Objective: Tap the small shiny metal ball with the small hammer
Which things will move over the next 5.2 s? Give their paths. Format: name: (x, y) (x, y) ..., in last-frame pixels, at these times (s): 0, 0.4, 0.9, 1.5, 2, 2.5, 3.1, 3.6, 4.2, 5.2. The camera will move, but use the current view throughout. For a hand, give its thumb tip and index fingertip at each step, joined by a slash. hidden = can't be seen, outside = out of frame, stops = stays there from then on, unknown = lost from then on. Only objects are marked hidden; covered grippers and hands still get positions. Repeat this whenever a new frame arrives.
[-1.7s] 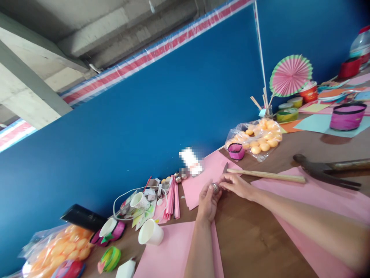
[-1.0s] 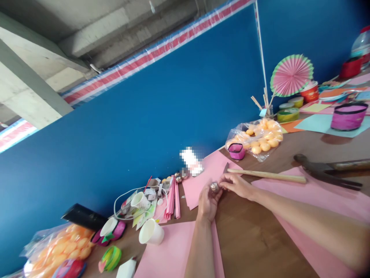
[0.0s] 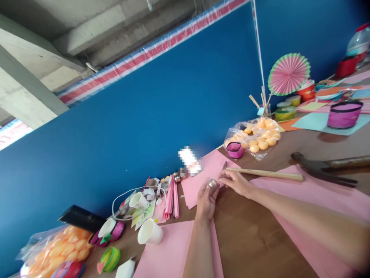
left hand: (210, 185)/(210, 178) (210, 184)/(210, 178) (211, 185)/(210, 177) (211, 185)/(210, 177) (211, 185)/(210, 177) (214, 186)/(211, 177) (215, 186)/(212, 177) (215, 186)/(213, 177) (216, 186)/(213, 177) (213, 184)/(218, 181)
right hand: (219, 179)/(219, 180) (218, 182)/(219, 183) (218, 184)/(220, 186) (218, 184)/(221, 186) (218, 184)/(221, 187) (219, 185)/(220, 187) stops

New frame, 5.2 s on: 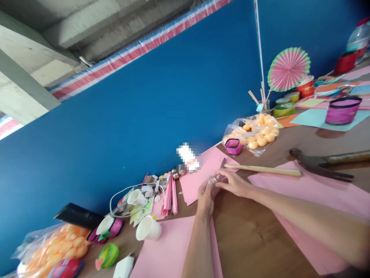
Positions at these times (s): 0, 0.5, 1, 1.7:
right hand: (218, 184)/(213, 177) (217, 184)/(211, 177) (207, 199)/(198, 195) (220, 179)/(217, 176)

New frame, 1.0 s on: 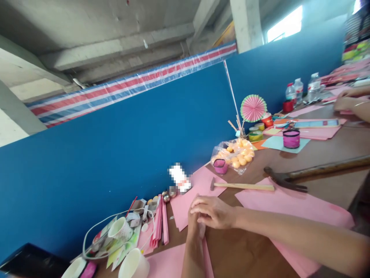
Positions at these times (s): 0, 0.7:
right hand: (201, 218)/(192, 214) (211, 197)/(209, 195)

